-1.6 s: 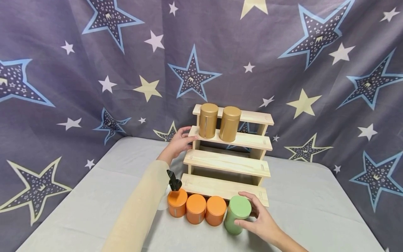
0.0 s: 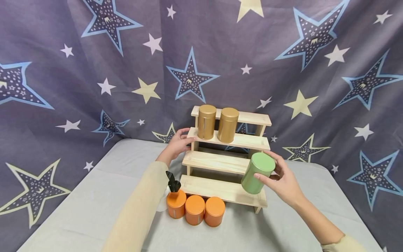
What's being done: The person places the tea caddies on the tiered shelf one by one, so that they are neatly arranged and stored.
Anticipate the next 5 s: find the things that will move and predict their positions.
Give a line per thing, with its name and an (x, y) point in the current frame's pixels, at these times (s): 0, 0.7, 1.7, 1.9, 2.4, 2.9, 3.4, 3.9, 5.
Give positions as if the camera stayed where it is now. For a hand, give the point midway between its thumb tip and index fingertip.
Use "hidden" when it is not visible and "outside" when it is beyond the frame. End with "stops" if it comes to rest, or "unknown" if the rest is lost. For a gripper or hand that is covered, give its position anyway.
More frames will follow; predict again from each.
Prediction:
tall green tea caddy: (258, 173) (260, 163) (259, 150) (258, 146) (255, 142) (257, 137) (257, 130) (253, 127) (248, 126)
right hand: (256, 163) (258, 151) (258, 138) (257, 134) (253, 129) (255, 124) (254, 117) (251, 114) (246, 113)

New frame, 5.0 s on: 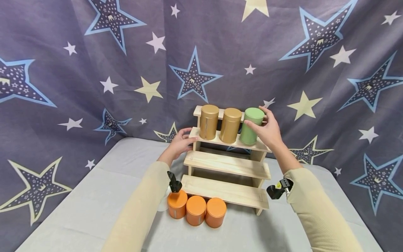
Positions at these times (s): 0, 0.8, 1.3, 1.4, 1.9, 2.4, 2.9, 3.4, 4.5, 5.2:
right hand: (249, 113) (247, 116) (250, 118) (252, 119) (259, 127) (257, 145) (245, 168) (228, 198) (211, 208) (209, 207)

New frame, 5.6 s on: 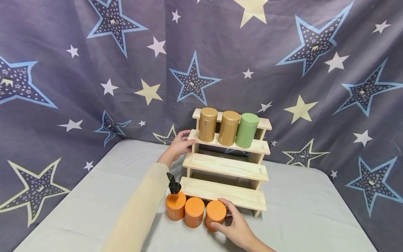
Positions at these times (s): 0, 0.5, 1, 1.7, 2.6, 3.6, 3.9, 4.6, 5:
short orange tea caddy: (215, 216) (218, 215) (221, 208) (226, 190) (249, 167) (249, 162) stops
right hand: (210, 209) (213, 208) (216, 202) (223, 184) (246, 161) (246, 156) (246, 156) (248, 157) (249, 160)

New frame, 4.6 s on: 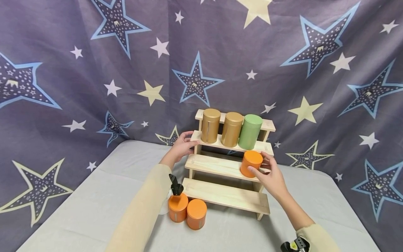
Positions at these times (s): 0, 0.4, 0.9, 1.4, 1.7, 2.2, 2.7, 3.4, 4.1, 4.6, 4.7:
right hand: (251, 159) (252, 161) (251, 169) (240, 180) (227, 190) (213, 201) (203, 207) (197, 207) (194, 206) stops

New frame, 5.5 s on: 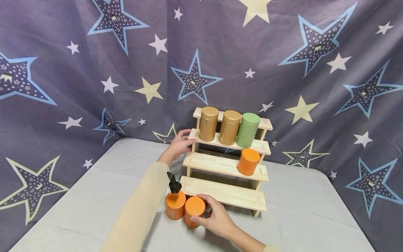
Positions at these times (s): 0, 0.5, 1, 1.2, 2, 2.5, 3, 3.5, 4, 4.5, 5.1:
short orange tea caddy: (195, 211) (200, 206) (207, 200) (211, 192) (219, 166) (219, 161) (219, 160) (221, 159) (223, 158) stops
right hand: (190, 205) (196, 199) (204, 191) (208, 185) (216, 159) (216, 154) (217, 157) (220, 158) stops

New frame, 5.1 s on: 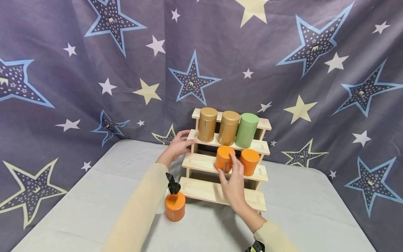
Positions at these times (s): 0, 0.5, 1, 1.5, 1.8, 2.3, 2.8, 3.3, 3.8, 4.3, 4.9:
short orange tea caddy: (175, 206) (175, 206) (175, 206) (175, 206) (175, 206) (175, 206) (175, 206) (176, 206) (176, 206) (181, 204) (200, 192)
left hand: (189, 135) (189, 135) (189, 136) (189, 136) (186, 135) (175, 153) (171, 189) (173, 201) (174, 203) (180, 199) (199, 187)
right hand: (220, 160) (222, 164) (244, 163) (268, 154) (263, 149) stops

